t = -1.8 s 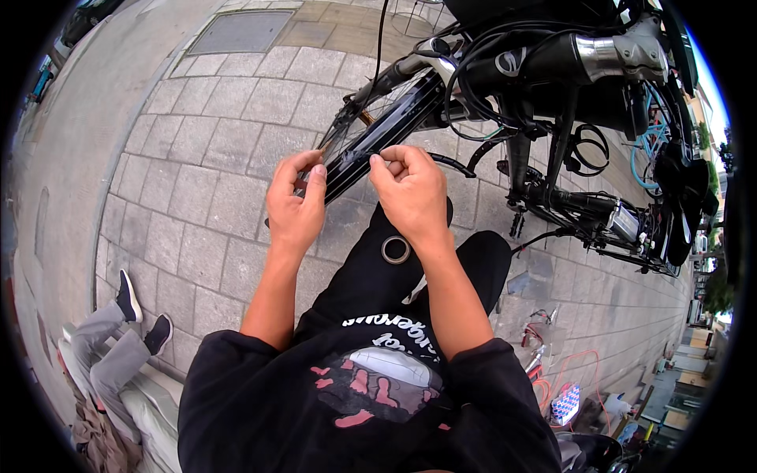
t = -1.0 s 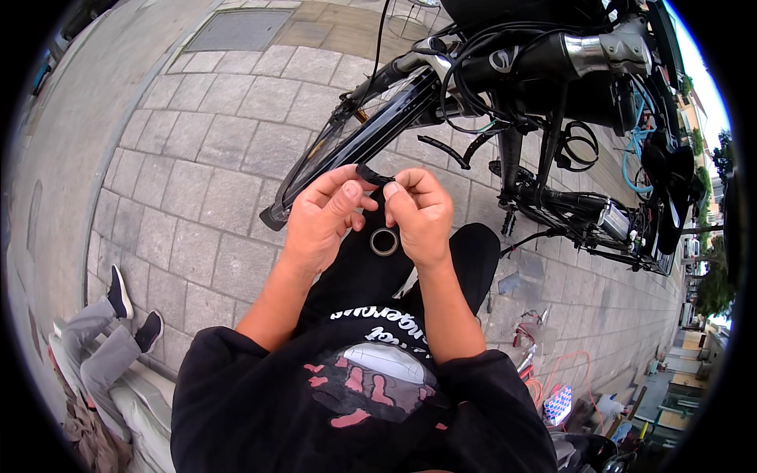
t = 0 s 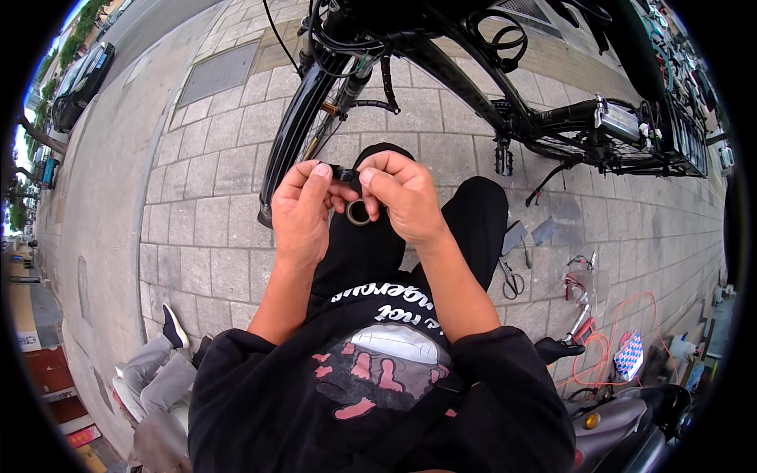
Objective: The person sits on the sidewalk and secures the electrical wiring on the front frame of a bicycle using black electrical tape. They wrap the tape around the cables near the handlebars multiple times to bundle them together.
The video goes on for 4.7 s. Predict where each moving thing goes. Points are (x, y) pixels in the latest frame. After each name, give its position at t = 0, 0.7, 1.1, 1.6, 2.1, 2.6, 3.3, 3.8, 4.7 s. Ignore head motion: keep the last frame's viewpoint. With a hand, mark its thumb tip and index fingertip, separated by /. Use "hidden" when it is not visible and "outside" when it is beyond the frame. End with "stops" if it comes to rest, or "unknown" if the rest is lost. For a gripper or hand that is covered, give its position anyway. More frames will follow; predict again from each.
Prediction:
strip of black tape: (345, 175) (303, 158) (316, 162) (333, 173) (334, 178) (291, 161) (316, 161) (326, 166) (368, 119)
left hand: (318, 168)/(327, 169) (280, 156)/(286, 154) (304, 171)/(302, 166) (326, 185)/(320, 181) (324, 186)/(317, 183) (277, 163)/(281, 158) (299, 166)/(310, 159) (315, 173)/(318, 165) (349, 142)/(347, 127)
right hand: (367, 173)/(359, 175) (376, 157)/(374, 177) (331, 173)/(334, 169) (342, 173)/(337, 172) (340, 180)/(339, 178) (417, 148)/(408, 153) (453, 140)/(458, 138) (342, 178)/(342, 166) (388, 168)/(393, 147)

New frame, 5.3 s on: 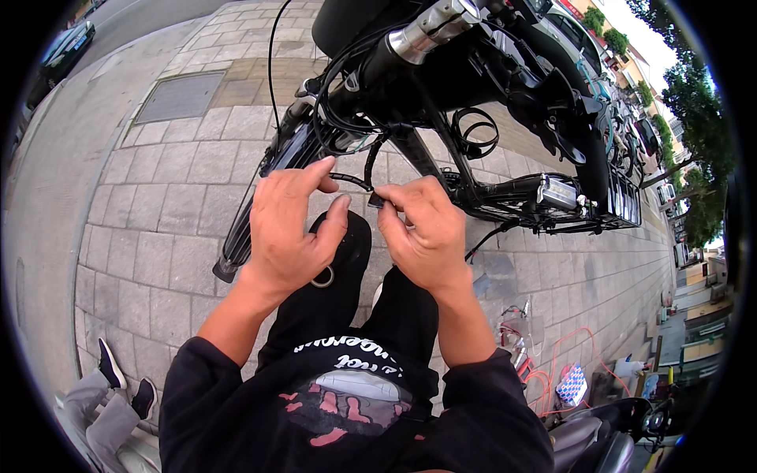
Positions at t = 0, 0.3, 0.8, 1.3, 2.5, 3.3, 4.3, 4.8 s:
strip of black tape: (377, 200) (402, 144) (378, 145) (382, 150) (378, 145) (382, 142) (375, 147) (378, 160)
black bicycle wiring bundle: (352, 147) (366, 138) (369, 139) (373, 132) (373, 138) (378, 139) (368, 135) (370, 136)
left hand: (339, 199)/(343, 175) (354, 147)/(349, 130) (362, 153)/(359, 131) (361, 143)/(357, 132) (367, 147)/(355, 138) (370, 144)/(364, 133) (355, 147)/(354, 134) (363, 148)/(358, 134)
right hand: (383, 207)/(382, 189) (401, 155)/(398, 140) (381, 156)/(382, 141) (382, 160)/(383, 146) (380, 154)/(371, 155) (381, 151)/(378, 159) (378, 152)/(378, 163) (382, 151)/(385, 165)

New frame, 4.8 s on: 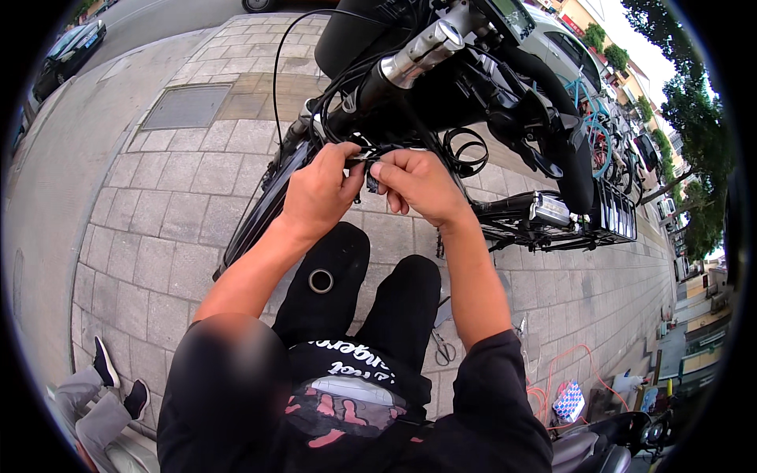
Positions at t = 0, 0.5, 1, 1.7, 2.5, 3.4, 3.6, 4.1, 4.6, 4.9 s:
strip of black tape: (371, 177) (370, 175) (369, 173) (371, 169) (366, 162) (363, 163) (364, 162) (358, 161) (358, 158) (358, 151)
left hand: (358, 166)/(353, 153) (356, 168)/(362, 154) (357, 168)/(361, 158) (366, 167)/(359, 163) (358, 156)/(359, 149) (350, 166)/(344, 141) (357, 161)/(347, 145) (351, 165)/(342, 155) (339, 160)/(333, 150) (346, 148)/(334, 144)
right hand: (375, 169)/(379, 182) (371, 167)/(379, 180) (373, 175)/(380, 187) (375, 169)/(375, 179) (375, 159)/(368, 167) (373, 161)/(364, 167) (372, 163)/(366, 168) (368, 167)/(356, 169) (370, 163)/(358, 157) (367, 165)/(354, 159)

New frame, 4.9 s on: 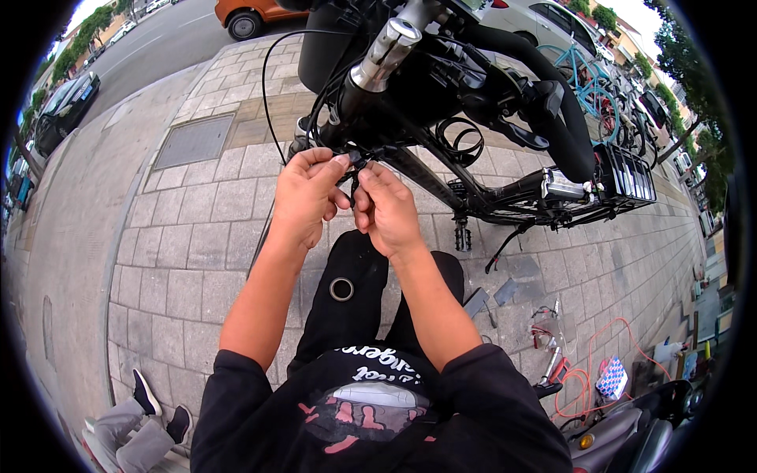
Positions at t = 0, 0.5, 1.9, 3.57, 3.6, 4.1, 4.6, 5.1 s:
strip of black tape: (355, 158) (357, 167) (362, 174) (364, 162) (364, 163) (358, 162) (353, 164) (353, 166)
left hand: (342, 157)/(332, 156) (348, 172)/(330, 158) (350, 172)/(358, 172) (338, 171)/(339, 166) (338, 171)/(339, 166) (343, 171)/(336, 161) stops
right hand: (366, 171)/(354, 167) (370, 168)/(357, 172) (366, 182)/(358, 192) (370, 163)/(359, 175) (370, 163)/(359, 174) (370, 163)/(360, 170) (362, 168)/(351, 170) (363, 168)/(354, 168)

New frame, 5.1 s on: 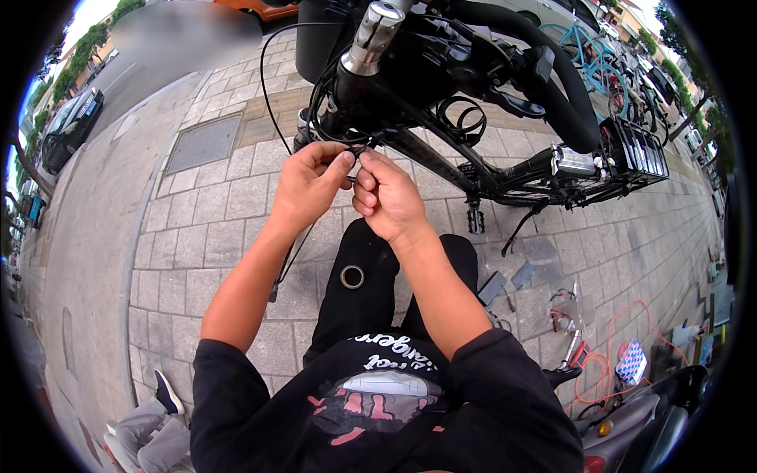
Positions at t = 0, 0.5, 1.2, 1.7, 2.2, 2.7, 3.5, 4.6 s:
black bicycle wiring bundle: (356, 149) (356, 150) (362, 151) (364, 151) (358, 145) (350, 141) (363, 134) hidden
left hand: (349, 155)/(344, 148) (348, 162)/(347, 156) (351, 163)/(351, 146) (352, 160)/(352, 145) (354, 160)/(352, 145) (350, 148)/(342, 137) (352, 151)/(349, 140) (328, 274)/(326, 261)
right hand: (367, 155)/(357, 155) (361, 159)/(353, 163) (364, 161)/(357, 167) (364, 161)/(361, 165) (372, 155)/(360, 163) (364, 154)/(354, 163) (384, 197)/(378, 200) (403, 326)/(408, 330)

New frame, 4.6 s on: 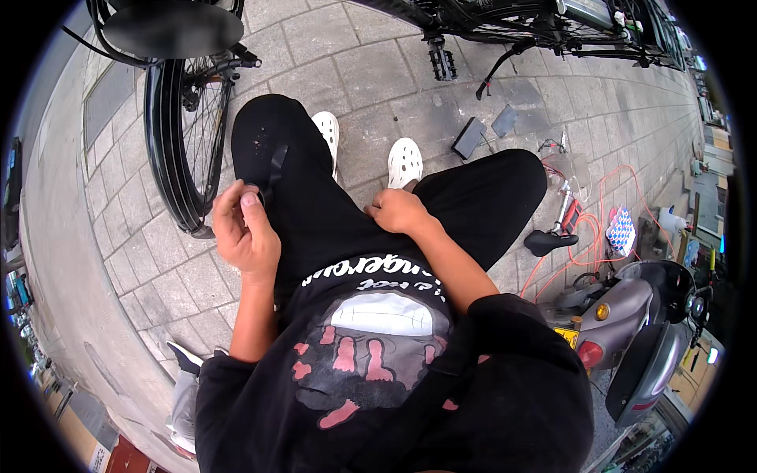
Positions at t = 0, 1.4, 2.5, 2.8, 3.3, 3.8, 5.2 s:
roll of black electrical tape: (255, 196) (269, 167) (366, 173) (353, 177) (311, 172) (294, 177) (287, 178)
left hand: (246, 194)/(237, 178) (257, 155)/(247, 139) (335, 166)/(327, 144) (349, 184)/(345, 162) (326, 181)/(313, 168) (317, 186)/(303, 175) (314, 176)/(300, 181)
right hand: (371, 208)/(378, 209) (337, 200)/(342, 200) (410, 183)/(408, 177) (408, 166)/(402, 127) (360, 153)/(355, 140) (345, 165)/(343, 152) (332, 157)/(335, 146)

